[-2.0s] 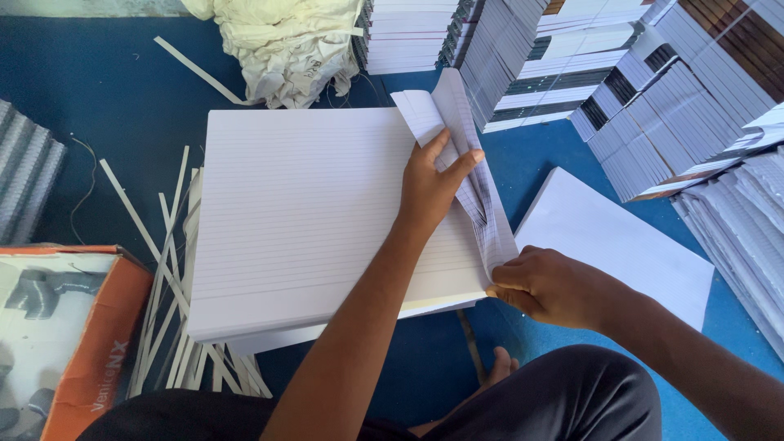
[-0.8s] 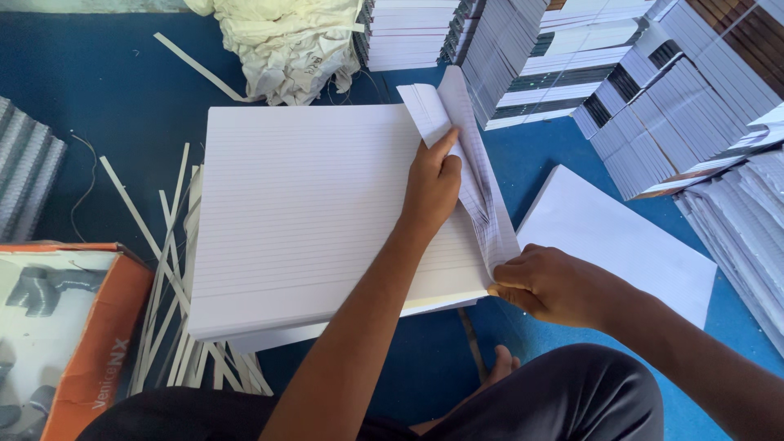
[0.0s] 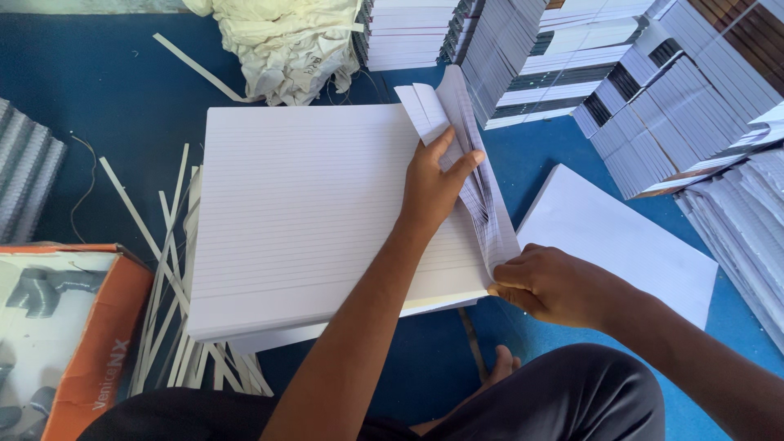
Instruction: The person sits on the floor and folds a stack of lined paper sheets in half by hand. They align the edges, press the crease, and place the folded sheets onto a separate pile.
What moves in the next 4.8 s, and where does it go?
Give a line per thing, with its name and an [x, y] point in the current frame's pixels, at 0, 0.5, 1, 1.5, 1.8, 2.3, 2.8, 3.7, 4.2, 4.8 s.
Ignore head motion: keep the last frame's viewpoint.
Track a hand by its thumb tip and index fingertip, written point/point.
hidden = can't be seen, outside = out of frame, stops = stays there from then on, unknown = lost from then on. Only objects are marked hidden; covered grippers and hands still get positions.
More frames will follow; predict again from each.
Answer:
left hand: [480, 153]/[451, 128] [478, 155]/[455, 129] [471, 155]/[463, 128] [451, 164]/[433, 107] [469, 147]/[451, 127] [481, 153]/[451, 126] [476, 155]/[454, 125] [456, 153]/[455, 119] [482, 154]/[450, 126] [475, 155]/[451, 126]

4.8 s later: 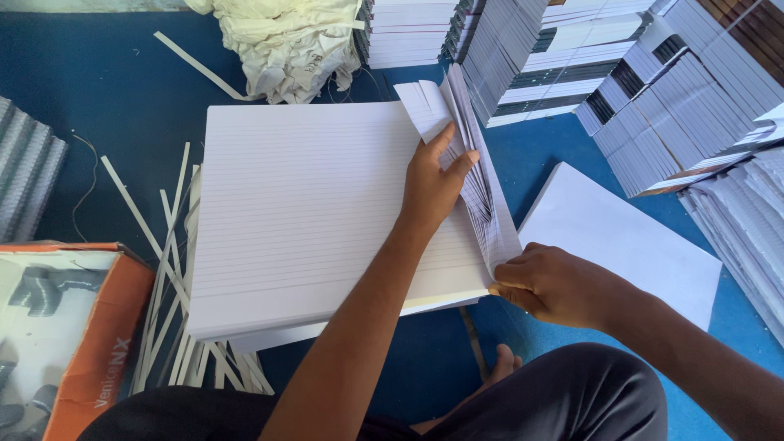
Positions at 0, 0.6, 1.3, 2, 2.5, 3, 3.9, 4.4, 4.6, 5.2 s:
left hand: [476, 153]/[452, 125] [461, 159]/[445, 114] [482, 154]/[451, 128] [475, 156]/[457, 123] [465, 152]/[438, 102] [482, 151]/[453, 127] [478, 157]/[455, 126] [471, 159]/[456, 126] [457, 164]/[439, 108] [480, 155]/[458, 130]

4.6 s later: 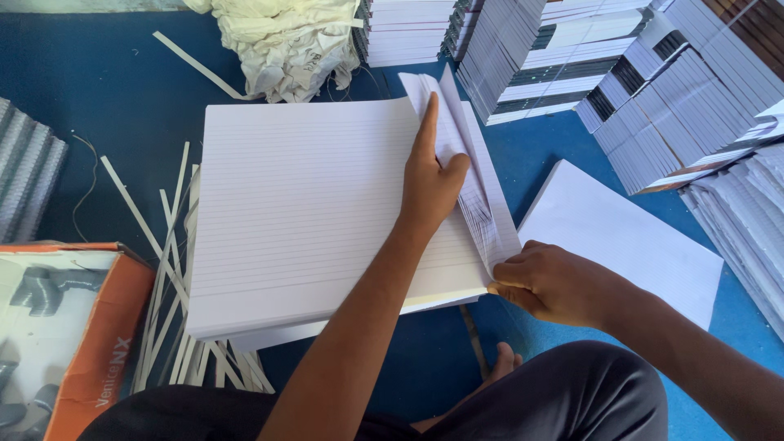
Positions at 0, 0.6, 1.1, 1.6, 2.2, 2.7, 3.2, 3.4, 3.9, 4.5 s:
first bunch of lined paper sheets: [470, 190] [469, 191] [469, 193] [466, 191] [450, 188] [435, 186] [438, 185] [440, 186] [433, 186] [430, 185]
left hand: [456, 161]/[437, 104] [479, 151]/[456, 126] [467, 160]/[466, 145] [461, 147]/[457, 155] [438, 135]/[438, 147] [415, 135]/[416, 145] [414, 134]/[417, 140] [415, 136]/[416, 141] stops
right hand: [495, 296]/[497, 291] [497, 301]/[500, 293] [496, 300]/[499, 294] [496, 292]/[510, 291] [508, 298]/[536, 262] [505, 286]/[529, 240] [509, 205]/[516, 189] [515, 212]/[511, 222] [455, 227]/[462, 233] [492, 250]/[502, 230]

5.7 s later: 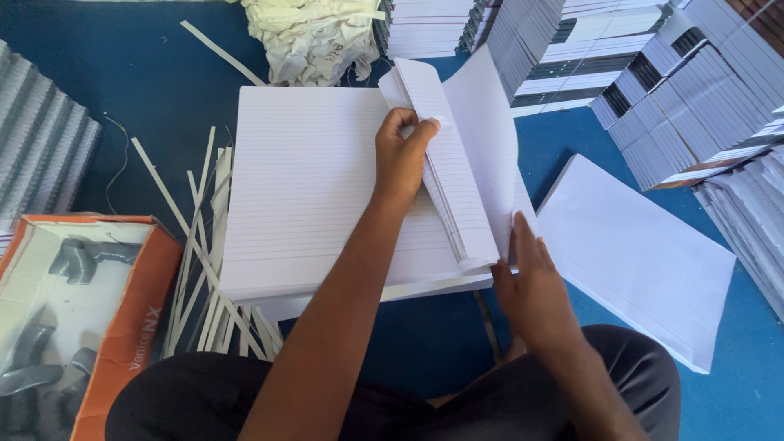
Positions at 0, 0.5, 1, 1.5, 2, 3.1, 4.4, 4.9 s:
first bunch of lined paper sheets: [448, 169] [451, 166] [413, 159] [348, 167] [340, 181] [309, 173] stops
second bunch of lined paper sheets: hidden hidden [458, 173] [458, 173] [458, 173] [458, 173] [466, 192] [467, 190]
left hand: [434, 122]/[426, 126] [436, 120]/[429, 125] [410, 105]/[401, 84] [319, 125]/[294, 82] [355, 91]/[343, 57] [498, 157]/[498, 160] [494, 163]/[493, 156] [494, 159]/[491, 156]
right hand: [496, 259]/[525, 216] [506, 200]/[509, 206] [410, 212]/[418, 210] [372, 250]/[385, 210] [356, 259]/[369, 220] [476, 235]/[481, 220] [535, 233]/[544, 233] [538, 231]/[540, 235]

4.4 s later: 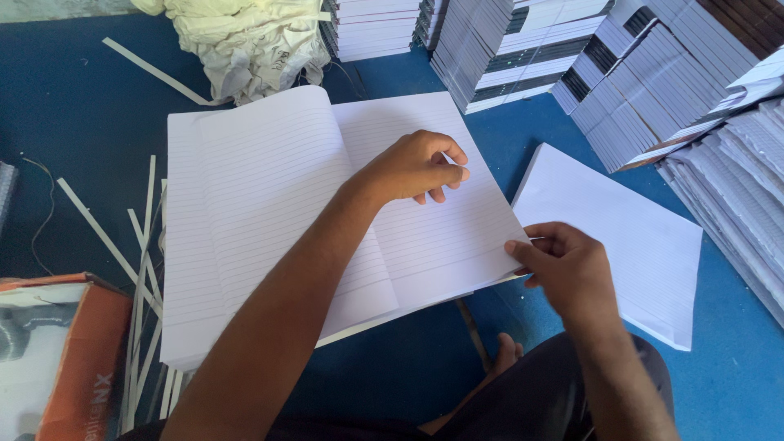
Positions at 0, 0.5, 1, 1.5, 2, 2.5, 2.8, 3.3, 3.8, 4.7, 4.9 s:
second bunch of lined paper sheets: [435, 220] [436, 220] [439, 220] [440, 223] [441, 208] [452, 194] [456, 186] [454, 181] stops
left hand: [462, 177]/[461, 167] [462, 173]/[459, 167] [458, 168]/[459, 166] [452, 161]/[461, 164] [439, 114]/[431, 128] [406, 92]/[404, 111] [390, 88]/[396, 109] [395, 96]/[406, 112] [427, 109]/[400, 119] [425, 120]/[402, 118] [418, 127]/[387, 96]
right hand: [513, 247]/[523, 244] [517, 246]/[519, 247] [523, 248]/[524, 283] [519, 249]/[543, 288] [462, 267]/[492, 286] [469, 284]/[502, 296] [483, 294]/[499, 299] [485, 304]/[492, 297] stops

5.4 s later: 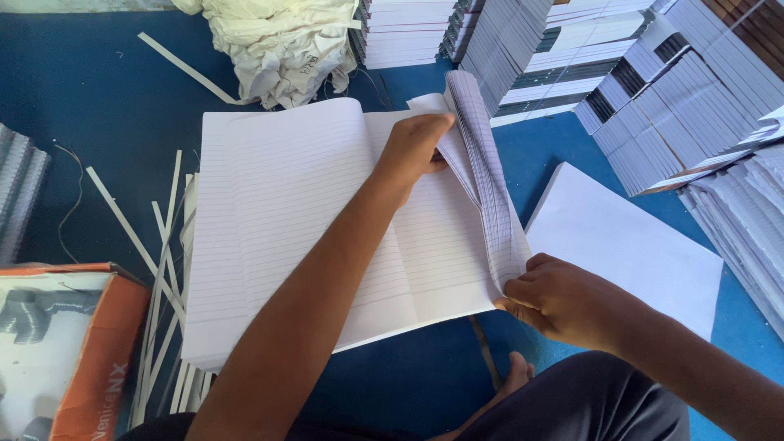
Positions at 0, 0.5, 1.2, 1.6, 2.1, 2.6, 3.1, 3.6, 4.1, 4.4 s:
left hand: [449, 122]/[454, 125] [468, 134]/[452, 122] [464, 137]/[460, 125] [447, 149]/[428, 86] [474, 135]/[449, 120] [471, 140]/[451, 121] [462, 145]/[444, 107] [463, 138]/[457, 118] [477, 143]/[452, 121] [474, 143]/[456, 122]

